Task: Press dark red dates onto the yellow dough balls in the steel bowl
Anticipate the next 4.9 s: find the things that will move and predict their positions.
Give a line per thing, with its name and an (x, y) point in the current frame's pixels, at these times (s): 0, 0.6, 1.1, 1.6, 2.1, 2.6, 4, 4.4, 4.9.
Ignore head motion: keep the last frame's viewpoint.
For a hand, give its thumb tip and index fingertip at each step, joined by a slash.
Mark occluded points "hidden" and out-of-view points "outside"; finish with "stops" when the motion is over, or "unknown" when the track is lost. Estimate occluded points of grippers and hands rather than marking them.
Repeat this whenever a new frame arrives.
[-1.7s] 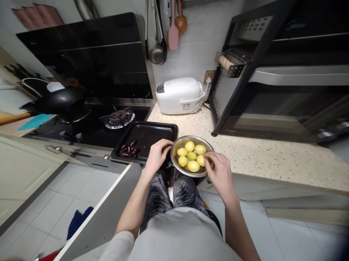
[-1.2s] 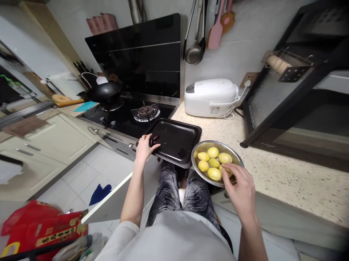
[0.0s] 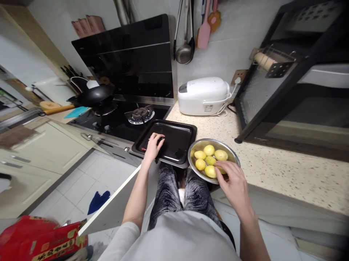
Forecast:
handful of dark red dates: (159, 142) (185, 157) (186, 158) (183, 159) (186, 163) (187, 164) (199, 177) (199, 177) (195, 174)
left hand: (164, 139)/(165, 138) (182, 148)/(184, 146) (182, 152)/(184, 150) (179, 152)/(181, 152) (184, 152)/(186, 153) (186, 153)/(188, 155) (202, 164)/(201, 161) (202, 164)/(201, 162) (198, 160)/(197, 163)
right hand: (216, 168)/(214, 167) (190, 167)/(189, 158) (190, 166)/(185, 159) (190, 168)/(186, 163) (220, 156)/(217, 152) (215, 156)/(210, 155) (228, 161)/(224, 156) (227, 162)/(223, 158) (208, 169)/(203, 166)

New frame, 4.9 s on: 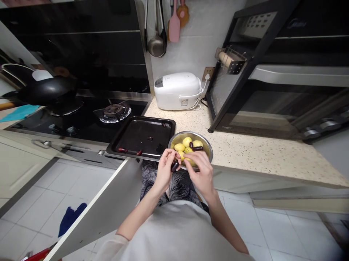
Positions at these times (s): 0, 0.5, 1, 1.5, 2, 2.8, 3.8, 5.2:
handful of dark red dates: (174, 165) (171, 164) (169, 162) (170, 162) (171, 162) (168, 156) (187, 151) (192, 149)
left hand: (177, 152)/(176, 155) (170, 150)/(170, 161) (169, 148)/(171, 158) (171, 150)/(172, 157) (171, 151)/(173, 158) (172, 156)/(167, 149) (180, 155)/(174, 150) (168, 148)/(169, 145)
right hand: (187, 159)/(182, 157) (175, 166)/(173, 164) (198, 154)/(198, 151) (194, 155)/(194, 155) (174, 166)/(172, 165) (188, 156)/(188, 156) (185, 152)/(184, 150) (190, 145)/(189, 146)

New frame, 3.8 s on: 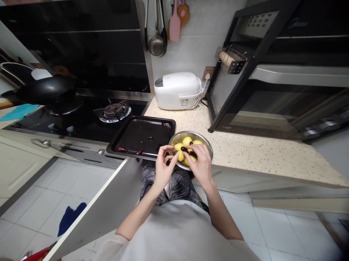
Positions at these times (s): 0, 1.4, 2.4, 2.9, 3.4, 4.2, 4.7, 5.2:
dark red date: (139, 152) (139, 152) (139, 152) (139, 152) (139, 152) (138, 150) (171, 146) (186, 154)
dark red date: (122, 149) (122, 149) (122, 149) hidden hidden hidden (158, 146) (177, 153)
left hand: (180, 155)/(174, 150) (168, 148)/(169, 145) (159, 127)/(160, 125) (128, 145)/(132, 143) (127, 150)/(125, 148) (131, 146)/(125, 147) (161, 148)/(163, 142) (182, 156)/(183, 153)
right hand: (186, 152)/(185, 150) (190, 145)/(189, 146) (199, 150)/(197, 151) (154, 154)/(150, 152) (149, 139)/(146, 137) (140, 150)/(139, 152) (172, 148)/(168, 148) (185, 155)/(180, 152)

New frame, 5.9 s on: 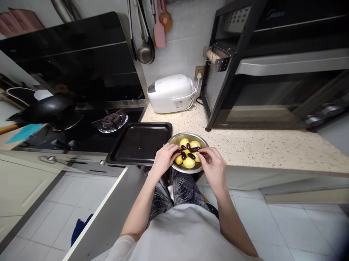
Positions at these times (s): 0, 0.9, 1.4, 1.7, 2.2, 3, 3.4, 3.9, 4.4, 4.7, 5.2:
left hand: (181, 153)/(181, 151) (171, 157)/(174, 155) (176, 159)/(176, 158) (181, 162)/(180, 161) (171, 160)/(173, 154) (175, 150)/(176, 149) (179, 149)/(182, 148) (171, 149)/(177, 148) (181, 162)/(182, 152) (195, 165)/(193, 144) (200, 158)/(192, 147)
right hand: (199, 153)/(198, 153) (189, 157)/(188, 157) (184, 160)/(183, 160) (181, 164)/(179, 162) (192, 152)/(188, 150) (196, 154)/(192, 153) (199, 155)/(194, 153) (208, 155)/(204, 154) (212, 160)/(206, 159) (213, 161)/(207, 160) (215, 164)/(209, 163)

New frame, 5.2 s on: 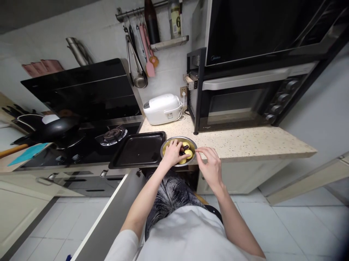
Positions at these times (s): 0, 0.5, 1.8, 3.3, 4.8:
handful of dark red dates: (183, 149) (182, 149) (156, 136) (129, 158) (127, 157)
left hand: (190, 155)/(183, 148) (187, 154)/(184, 150) (161, 137)/(159, 140) (125, 157)/(127, 156) (128, 161)/(129, 156)
right hand: (199, 153)/(194, 153) (199, 158)/(194, 158) (180, 155)/(177, 153) (131, 164)/(129, 163) (190, 149)/(192, 146)

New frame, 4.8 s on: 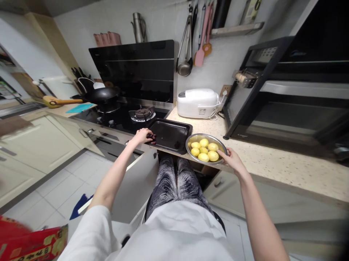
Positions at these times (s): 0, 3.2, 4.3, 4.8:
steel bowl: (206, 149) (204, 132) (209, 150) (209, 150)
batch of yellow dough balls: (204, 150) (178, 137) stops
yellow dough ball: hidden (168, 130) (168, 133) (183, 143)
left hand: (152, 140)/(154, 136) (170, 127)/(168, 126) (170, 133)/(167, 129) (188, 147)/(185, 138)
right hand: (216, 150)/(219, 149) (219, 134)/(216, 133) (233, 158)/(237, 153) (213, 166)/(210, 158)

